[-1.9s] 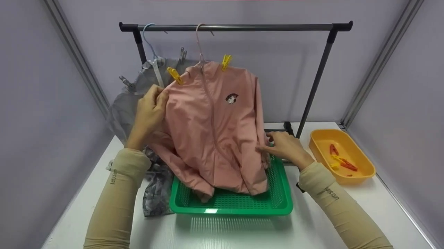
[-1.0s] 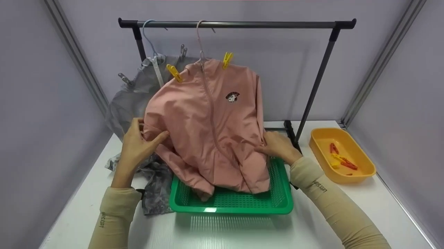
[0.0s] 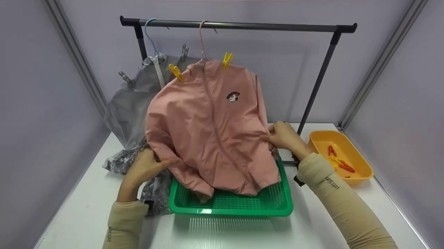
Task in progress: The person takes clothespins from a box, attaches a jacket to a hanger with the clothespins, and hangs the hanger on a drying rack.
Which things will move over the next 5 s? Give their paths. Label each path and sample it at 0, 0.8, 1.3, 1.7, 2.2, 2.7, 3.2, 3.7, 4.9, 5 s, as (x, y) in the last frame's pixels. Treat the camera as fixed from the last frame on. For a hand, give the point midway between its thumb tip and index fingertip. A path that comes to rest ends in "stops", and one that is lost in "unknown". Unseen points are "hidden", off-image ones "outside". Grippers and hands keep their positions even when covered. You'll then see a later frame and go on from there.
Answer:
pink zip jacket: (212, 127) (212, 124) (213, 121) (212, 123) (212, 123) (211, 122) (208, 122) (205, 121) stops
left hand: (170, 158) (175, 168) (176, 170) (178, 169) (178, 170) (185, 162) (180, 142) (171, 125) (155, 141) (156, 144)
right hand: (262, 140) (263, 109) (263, 108) (262, 129) (261, 133) (248, 152) (245, 179) stops

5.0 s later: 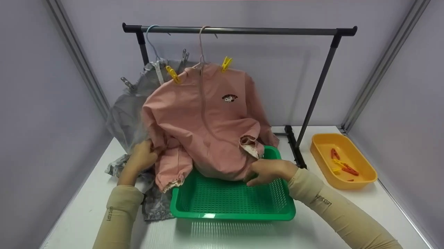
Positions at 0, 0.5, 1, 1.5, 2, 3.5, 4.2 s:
left hand: (158, 148) (156, 152) (167, 174) (155, 172) (165, 169) (178, 181) (179, 180)
right hand: (245, 185) (237, 184) (225, 173) (219, 172) (221, 170) (230, 140) (231, 123)

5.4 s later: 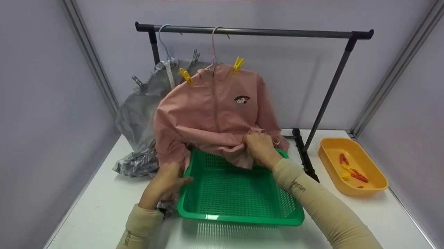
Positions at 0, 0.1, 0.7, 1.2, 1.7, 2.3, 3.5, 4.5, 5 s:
green plastic basket: (241, 186) (241, 186) (242, 185) (242, 188) (244, 189) (249, 188) (265, 186) (282, 187) (285, 187)
left hand: (186, 181) (186, 181) (187, 181) (189, 182) (190, 164) (195, 179) (213, 179) (229, 180) (232, 181)
right hand: (246, 144) (247, 144) (249, 123) (251, 146) (254, 148) (283, 162) (312, 176) (327, 182) (330, 178)

